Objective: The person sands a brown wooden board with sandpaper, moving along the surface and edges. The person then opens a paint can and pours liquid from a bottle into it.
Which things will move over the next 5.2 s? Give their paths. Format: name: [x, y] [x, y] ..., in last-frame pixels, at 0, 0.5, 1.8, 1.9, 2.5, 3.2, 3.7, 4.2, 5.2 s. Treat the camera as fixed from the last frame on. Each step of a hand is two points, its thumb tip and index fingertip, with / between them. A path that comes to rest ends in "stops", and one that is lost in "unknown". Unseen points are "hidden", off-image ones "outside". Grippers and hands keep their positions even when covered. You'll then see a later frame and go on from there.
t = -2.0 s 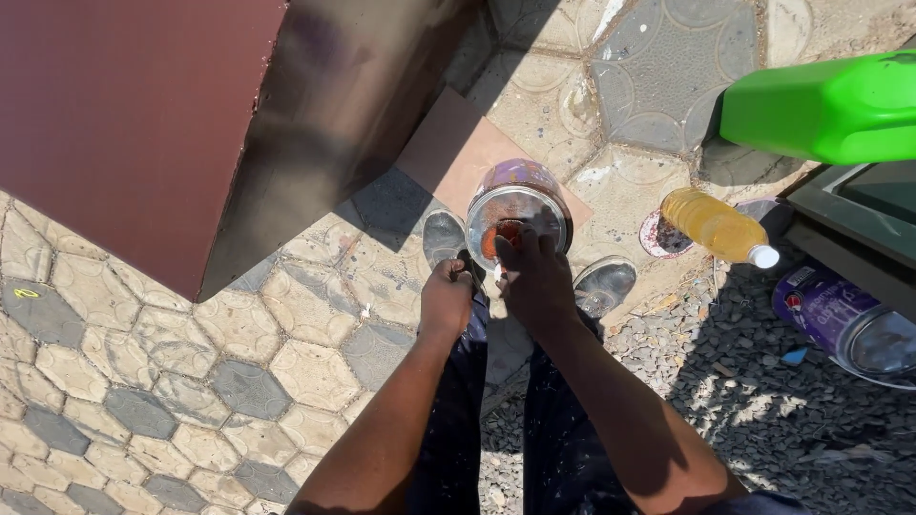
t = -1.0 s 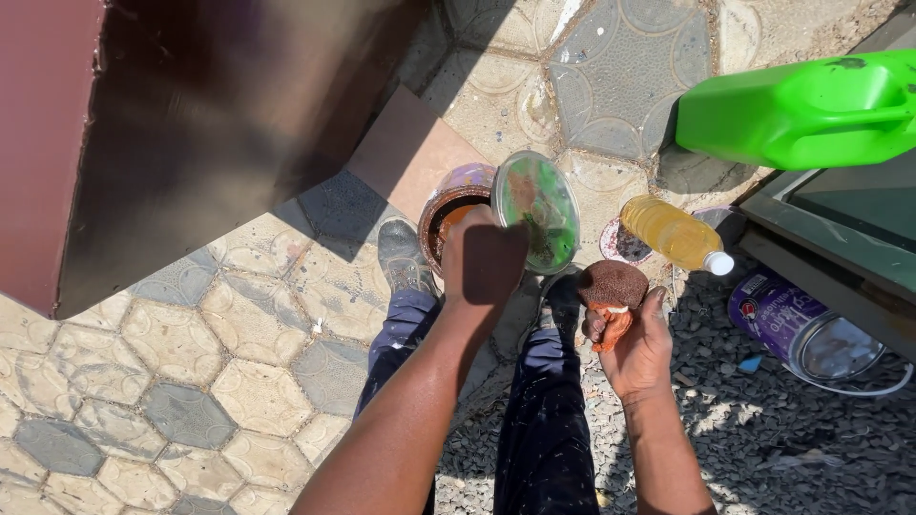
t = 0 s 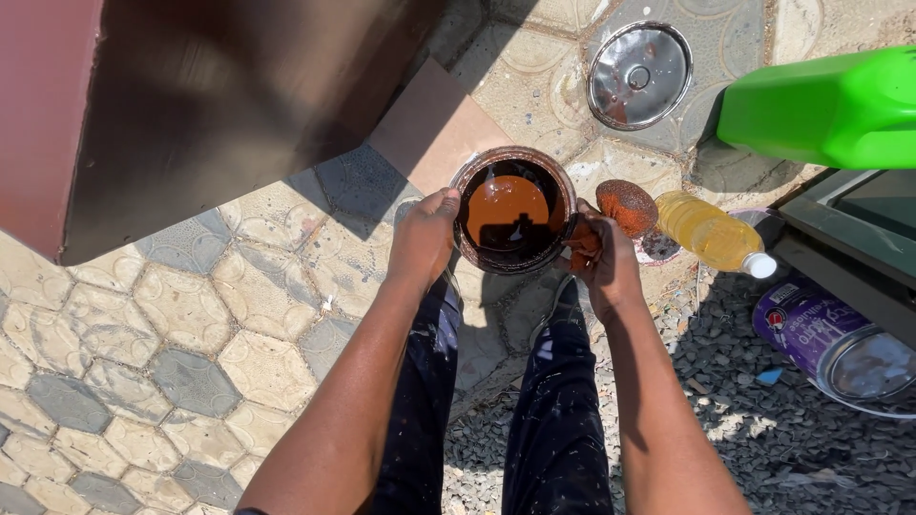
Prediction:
purple can of brown paint: [511, 209] [512, 230] [525, 215] [528, 216] [505, 215] stops
brown-stained cloth pad: [621, 213] [619, 228] [638, 237] [640, 238] [762, 236] [847, 268] [624, 261] [703, 223] [503, 297]
plastic bottle of yellow liquid: [710, 233] [710, 233] [710, 233] [710, 233] [710, 233] [710, 233] [710, 233] [727, 199] [556, 319]
small white bottle cap: [761, 266] [761, 266] [761, 266] [761, 266] [761, 266] [761, 266] [761, 266] [730, 208] [558, 274]
left hand: [451, 191]/[448, 193] [447, 205]/[447, 212] [462, 187]/[460, 188] [461, 194]/[460, 194] [594, 236]/[563, 215] [719, 305]/[692, 270] [662, 280]/[646, 266] [724, 237]/[710, 216] [512, 304]/[517, 289]
right hand: [579, 222]/[575, 223] [574, 241]/[574, 250] [604, 236]/[583, 231] [603, 236]/[584, 242] [727, 220]/[738, 217] [795, 270]/[808, 265] [705, 296]/[768, 271] [683, 224]/[715, 193] [548, 354]/[563, 294]

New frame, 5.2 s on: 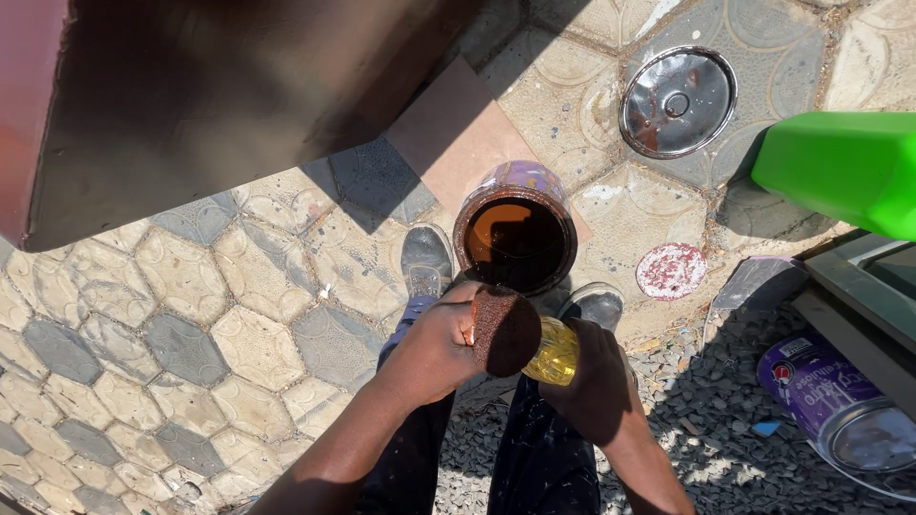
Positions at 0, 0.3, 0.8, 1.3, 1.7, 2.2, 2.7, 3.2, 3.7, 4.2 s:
brown-stained cloth pad: [502, 330] [468, 297] [454, 321] [427, 272] [439, 272] [456, 264] [492, 268] [512, 278] [535, 285] [641, 284]
plastic bottle of yellow liquid: [555, 352] [538, 352] [527, 351] [537, 342] [533, 349] [538, 345] [541, 325] [547, 321] [565, 331] [632, 337]
small white bottle cap: [565, 315] [480, 339] hidden hidden hidden hidden hidden hidden hidden [677, 315]
left hand: [511, 341]/[519, 324] [482, 332]/[454, 337] [455, 339]/[453, 346] [440, 300]/[453, 273] [456, 296]/[459, 266] [472, 295]/[472, 276] [515, 302]/[503, 276] [532, 295]/[522, 303] [538, 312]/[532, 325] [631, 320]/[632, 316]
right hand: [542, 387]/[566, 327] [531, 389]/[553, 324] [514, 389]/[542, 318] [511, 376]/[564, 341] [509, 381]/[569, 342] [521, 379]/[570, 336] [524, 347]/[564, 306] [531, 331]/[574, 300] [551, 332]/[591, 312] [610, 346]/[658, 320]

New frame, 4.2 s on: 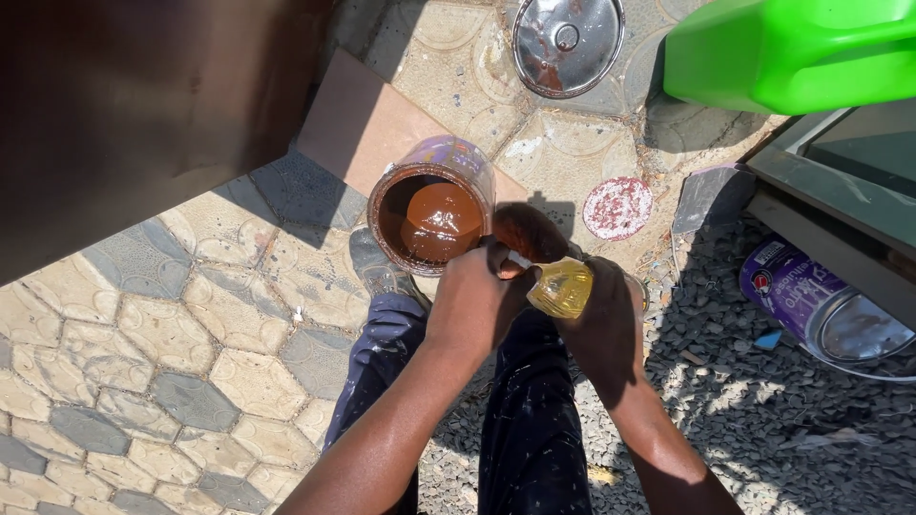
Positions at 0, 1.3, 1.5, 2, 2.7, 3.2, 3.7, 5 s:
purple can of brown paint: [431, 207] [431, 207] [431, 207] [440, 212] [430, 244] [462, 232] [447, 252] [461, 236]
brown-stained cloth pad: [525, 235] [573, 279] [517, 279] [322, 257] [254, 275] [266, 244] [298, 238] [297, 243]
plastic bottle of yellow liquid: [564, 288] [768, 150] [768, 146] [720, 156] stops
small white bottle cap: [518, 262] [833, 184] [837, 174] [819, 178] stops
left hand: [522, 274]/[525, 269] [588, 304]/[594, 283] [542, 302]/[541, 285] [353, 252]/[345, 260] [280, 264]/[286, 274] [281, 251]/[293, 238] [317, 249]/[339, 237] [315, 245]/[339, 248]
right hand: [547, 302]/[585, 265] [718, 169]/[789, 164] [720, 170]/[792, 155] [467, 281]/[478, 242] [463, 317]/[493, 260] [502, 317]/[509, 259] [514, 316]/[513, 257] [525, 292]/[524, 227]

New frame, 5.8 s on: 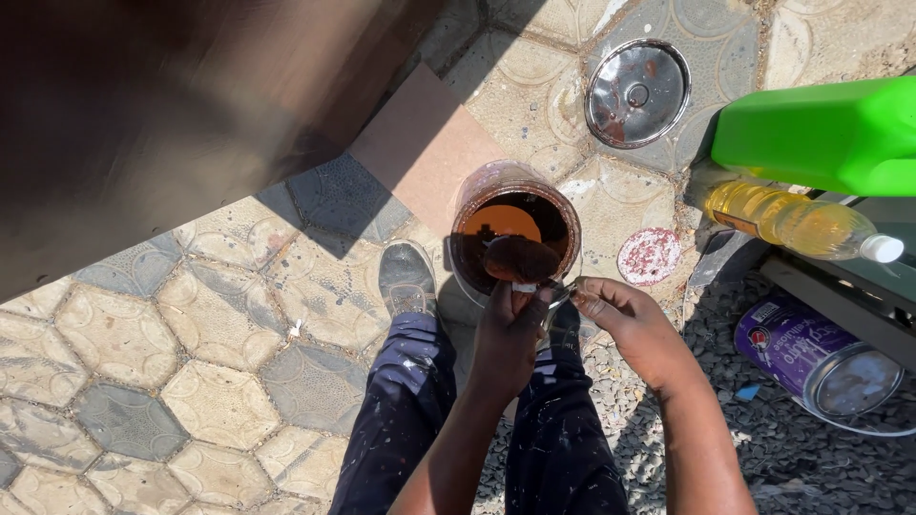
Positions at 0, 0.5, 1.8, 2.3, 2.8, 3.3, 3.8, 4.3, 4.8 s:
brown-stained cloth pad: [520, 262] outside [606, 389] [576, 403] [579, 408] [595, 330] [568, 287] [564, 271] [559, 265]
green plastic jerrycan: [822, 136] [888, 130] [631, 336] [616, 357] [613, 358] [595, 389] [606, 393] [609, 394] [613, 402]
translucent white jerrycan cap: hidden outside [563, 335] [546, 345] [542, 350] [492, 292] stops
left hand: [545, 289]/[542, 275] [676, 326]/[666, 307] [556, 331]/[549, 331] [524, 341]/[534, 333] [535, 353]/[526, 349] [487, 296]/[485, 289] [481, 286]/[481, 279] stops
right hand: [580, 307]/[579, 278] outside [600, 396]/[611, 381] [583, 413]/[587, 392] [579, 415]/[586, 399] [596, 347]/[615, 366] [588, 316]/[599, 324] [578, 299]/[593, 298] [570, 290]/[583, 289]

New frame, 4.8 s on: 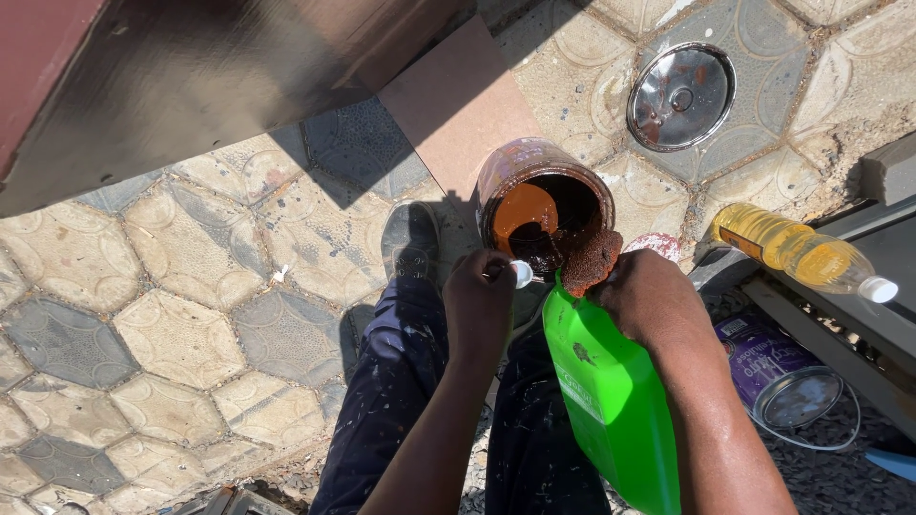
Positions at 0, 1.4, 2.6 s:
purple can of brown paint: [545, 209] [545, 209] [522, 209]
brown-stained cloth pad: [591, 262] [688, 340] [815, 295]
green plastic jerrycan: [614, 398] [644, 301] [744, 234]
translucent white jerrycan cap: [521, 273] [635, 320] [849, 240]
left hand: [507, 267]/[509, 261] [631, 318]/[633, 308] [511, 274]/[488, 247]
right hand: [601, 288]/[610, 288] [652, 331]/[667, 383] [773, 311]/[807, 294]

